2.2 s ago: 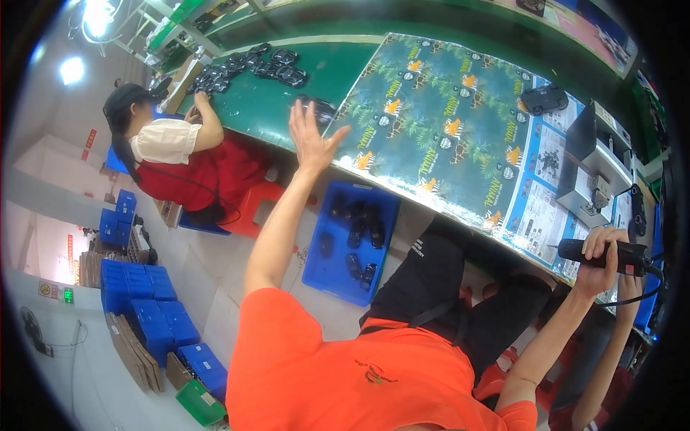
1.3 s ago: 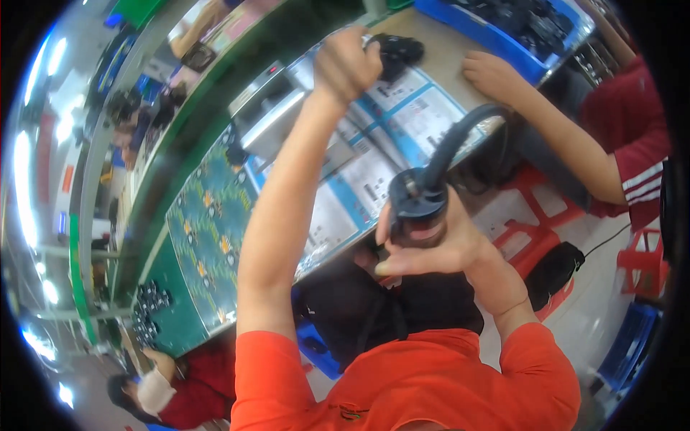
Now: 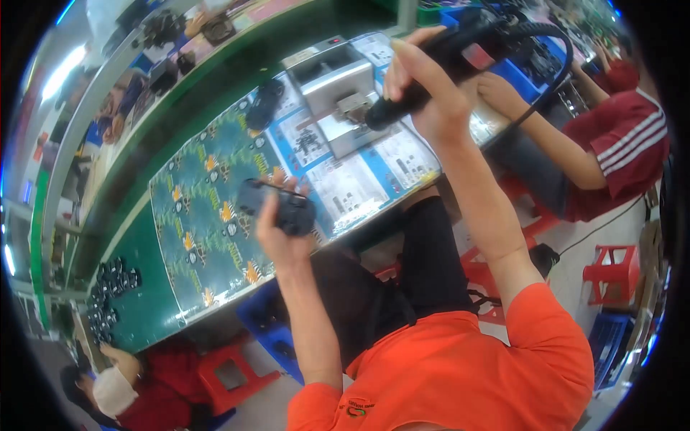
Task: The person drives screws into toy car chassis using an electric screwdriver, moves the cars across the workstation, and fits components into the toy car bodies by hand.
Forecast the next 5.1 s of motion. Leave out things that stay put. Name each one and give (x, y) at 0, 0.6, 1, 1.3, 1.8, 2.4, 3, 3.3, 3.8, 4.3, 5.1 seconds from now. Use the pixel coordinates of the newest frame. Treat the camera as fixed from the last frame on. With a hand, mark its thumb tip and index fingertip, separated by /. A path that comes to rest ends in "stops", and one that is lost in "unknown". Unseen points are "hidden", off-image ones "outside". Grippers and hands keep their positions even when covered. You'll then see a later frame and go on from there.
black electric screwdriver: (447, 65) (356, 57) (387, 97) (344, 118) (344, 123) (395, 58) (408, 70) (374, 64) (379, 137) (355, 170) (394, 156)
black toy car: (278, 206) (305, 209) (308, 204) (311, 207) (312, 208) (289, 200) (291, 201) (291, 202) (294, 195) (294, 197) (272, 208)
left hand: (265, 196)/(266, 177) (314, 204)/(295, 179) (315, 199)/(301, 177) (323, 202)/(306, 176) (325, 206)/(312, 181) (293, 198)/(279, 176) (300, 199)/(279, 174) (300, 201)/(279, 175) (302, 192)/(286, 171) (303, 191)/(289, 173) (321, 216)/(281, 173)
right hand: (402, 57)/(403, 55) (317, 56)/(330, 61) (370, 79)/(361, 87) (298, 122)/(307, 123) (291, 142)/(304, 137) (371, 45)/(365, 42) (364, 67)/(370, 72) (333, 54)/(344, 62) (352, 133)/(350, 131) (318, 191)/(331, 179) (381, 151)/(381, 147)

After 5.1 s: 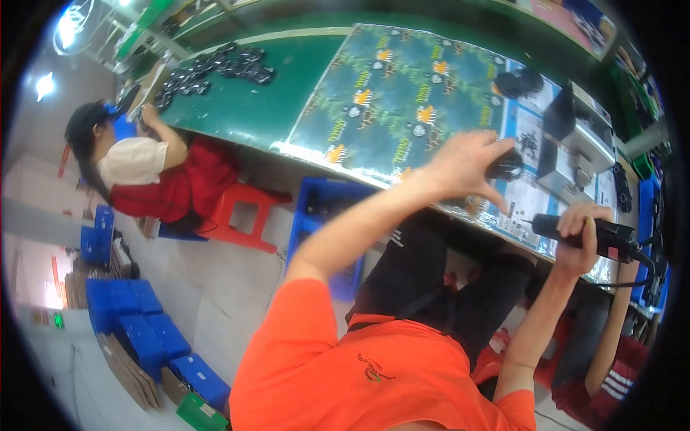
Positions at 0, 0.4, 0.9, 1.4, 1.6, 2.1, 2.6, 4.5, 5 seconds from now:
black electric screwdriver: (588, 234) (597, 229) (590, 229) (609, 284) (612, 298) (614, 298) (651, 258) (606, 201) (640, 198)
black toy car: (498, 163) (307, 105) (207, 91) stops
black toy car: (622, 187) (622, 187) (622, 187) (622, 187) (625, 193) (633, 199) (513, 140) (514, 190) (515, 190)
left hand: (499, 203)/(506, 143) (334, 124)/(296, 91) (318, 114)/(295, 108) (612, 181)/(621, 173) (631, 189)/(624, 161) (636, 200)/(636, 172) (524, 123)/(523, 112) (521, 197)/(524, 172) (519, 191)/(520, 165)
right hand: (586, 221)/(586, 218) (602, 212)/(600, 210) (587, 213)/(591, 204) (588, 278)/(598, 268) (594, 296)/(604, 285) (600, 299)/(610, 284) (653, 237)/(652, 231) (590, 166)/(598, 173) (631, 164)/(631, 166)

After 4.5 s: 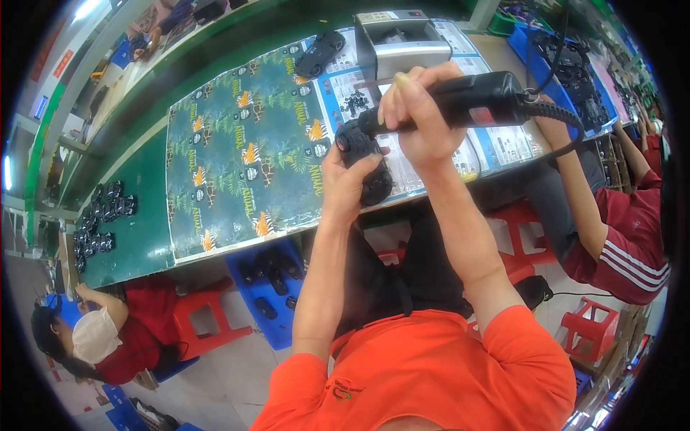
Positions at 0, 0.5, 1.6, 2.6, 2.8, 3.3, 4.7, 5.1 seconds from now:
black electric screwdriver: (447, 105) (499, 63) (463, 148) (480, 122) (479, 115) (483, 121) (463, 92) (463, 92)
black toy car: (363, 162) (364, 161) (355, 157) (291, 178) (186, 202) (120, 232) stops
black toy car chassis: (319, 54) (319, 54) (319, 54) (319, 54) (319, 54) (319, 54) (321, 52) (306, 188)
left hand: (378, 159)/(368, 134) (373, 156)/(360, 131) (362, 148)/(352, 130) (330, 195)/(317, 140) (213, 211)/(172, 188) (179, 208)/(152, 218) (329, 69)/(303, 53) (313, 210)/(290, 172)
right hand: (397, 89)/(418, 85) (458, 38)/(461, 41) (407, 158)/(423, 154) (464, 109)/(465, 105) (470, 100)/(467, 89) (465, 110)/(464, 102) (350, 196)/(357, 188) (342, 194)/(343, 138)

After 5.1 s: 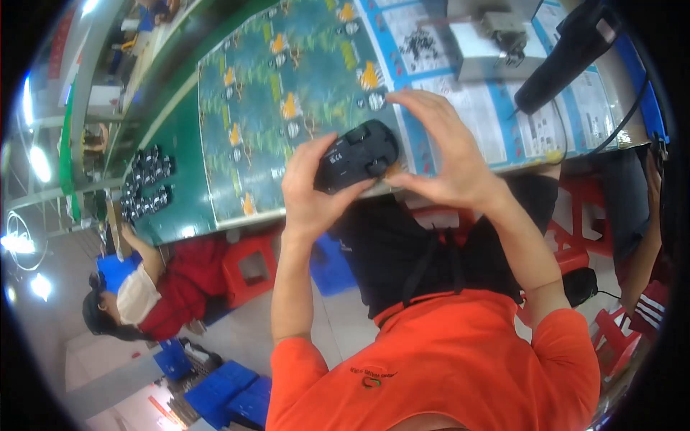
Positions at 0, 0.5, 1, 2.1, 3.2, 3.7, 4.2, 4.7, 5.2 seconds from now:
black toy car chassis: (356, 156) (363, 167) (359, 167) (299, 117) stops
glossy black toy car body shell: hidden hidden hidden (377, 170) (432, 250) (430, 248) (428, 246) (431, 251) (431, 252)
black plastic car interior insert: hidden hidden hidden hidden (434, 236) (442, 253) (474, 217) (468, 217) (467, 218)
left hand: (365, 179)/(336, 135) (346, 198)/(327, 154) (341, 193)/(321, 146) (376, 187)/(368, 161) (414, 237)/(435, 231) (414, 233)/(434, 229) (406, 229)/(437, 225) (410, 231)/(438, 227) (412, 233)/(437, 228)
right hand: (400, 166)/(402, 98) (396, 183)/(384, 136) (395, 181)/(378, 128) (400, 188)/(380, 132) (436, 268)/(439, 236) (438, 260)/(439, 240) (484, 229)/(482, 204) (479, 223)/(476, 205) (479, 224)/(474, 207)

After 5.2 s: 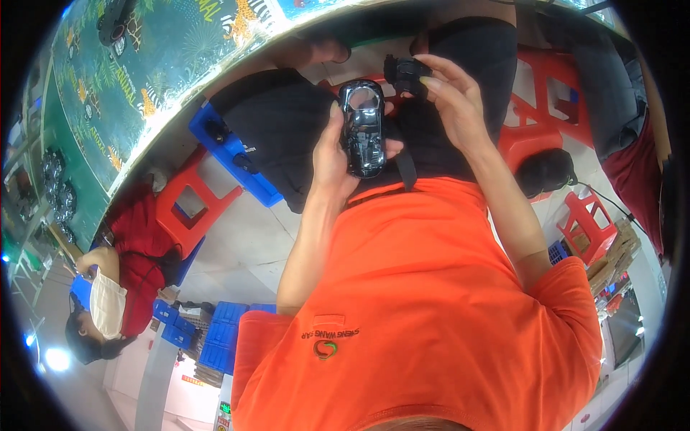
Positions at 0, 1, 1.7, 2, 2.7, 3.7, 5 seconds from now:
black plastic car interior insert: (408, 75) (410, 114) hidden hidden hidden hidden (433, 88)
left hand: (329, 106)/(366, 94) (345, 106)/(370, 92) (361, 125)/(362, 99) (368, 126)/(365, 103) (358, 118)/(369, 104) (364, 115)/(369, 98) (375, 128)/(368, 93)
right hand: (427, 81)/(416, 60) (390, 99)/(388, 98) (385, 100)/(387, 104) (385, 101)/(387, 105) (381, 98)/(391, 106) (381, 96)/(389, 105) (451, 71)/(425, 65)

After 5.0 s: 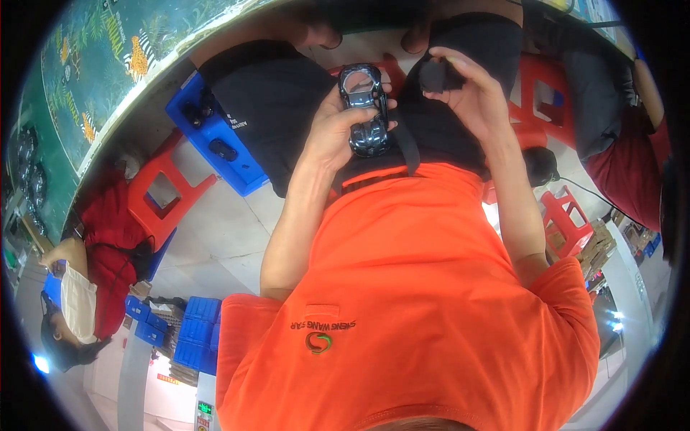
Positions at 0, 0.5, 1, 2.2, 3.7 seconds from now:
black plastic car interior insert: (439, 75) (425, 75) (422, 75) (423, 64) (362, 84)
left hand: (376, 110)/(370, 75) (333, 72)/(372, 73) (328, 73)/(373, 72) (327, 70)/(377, 69) (319, 70)/(365, 70)
right hand: (459, 60)/(432, 52) (460, 61)/(428, 54) (458, 59)/(428, 55) (447, 69)/(433, 49) (372, 125)/(352, 84)

